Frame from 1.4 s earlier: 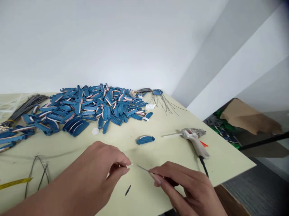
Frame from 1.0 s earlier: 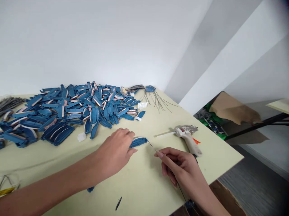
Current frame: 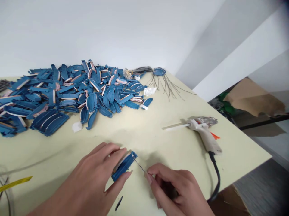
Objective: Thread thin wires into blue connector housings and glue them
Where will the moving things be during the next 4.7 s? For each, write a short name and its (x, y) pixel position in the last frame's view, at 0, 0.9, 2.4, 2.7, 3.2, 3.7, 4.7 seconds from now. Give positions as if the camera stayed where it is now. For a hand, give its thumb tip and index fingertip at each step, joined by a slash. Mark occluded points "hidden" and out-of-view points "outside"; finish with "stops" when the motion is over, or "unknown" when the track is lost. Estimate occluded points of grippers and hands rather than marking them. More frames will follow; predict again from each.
thin dark wire: (144, 170) (143, 165) (154, 174) (154, 176) (139, 158) (146, 167) (148, 169)
left hand: (125, 165)/(131, 152) (130, 151)/(135, 149) unknown
right hand: (149, 175)/(147, 186) (148, 171)/(145, 183) (145, 163)/(141, 168) (143, 165)/(139, 168) (148, 171)/(142, 174) (144, 167)/(140, 167) (141, 159)/(139, 162)

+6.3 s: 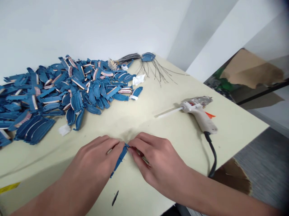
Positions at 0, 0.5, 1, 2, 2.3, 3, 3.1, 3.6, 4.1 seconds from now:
blue connector housing with white stripe: (120, 160) (124, 153) (119, 161) (121, 158) (122, 158) stops
thin dark wire: (145, 161) (143, 159) (143, 160) (179, 195) (173, 190) (164, 181) (163, 181) (164, 182) (165, 185)
left hand: (115, 153)/(125, 156) (112, 159)/(122, 164) (116, 154)/(123, 166) (115, 149)/(122, 136) (114, 151)/(124, 130) (116, 149)/(126, 130) (117, 149)/(126, 129) (117, 150)/(127, 130) (117, 149)/(125, 128)
right hand: (133, 149)/(128, 152) (131, 148)/(129, 154) (132, 148)/(129, 155) (134, 151)/(133, 157) (141, 150)/(134, 158) (142, 149)/(140, 161) (141, 148)/(135, 158) (138, 148)/(130, 155) (145, 138)/(140, 142)

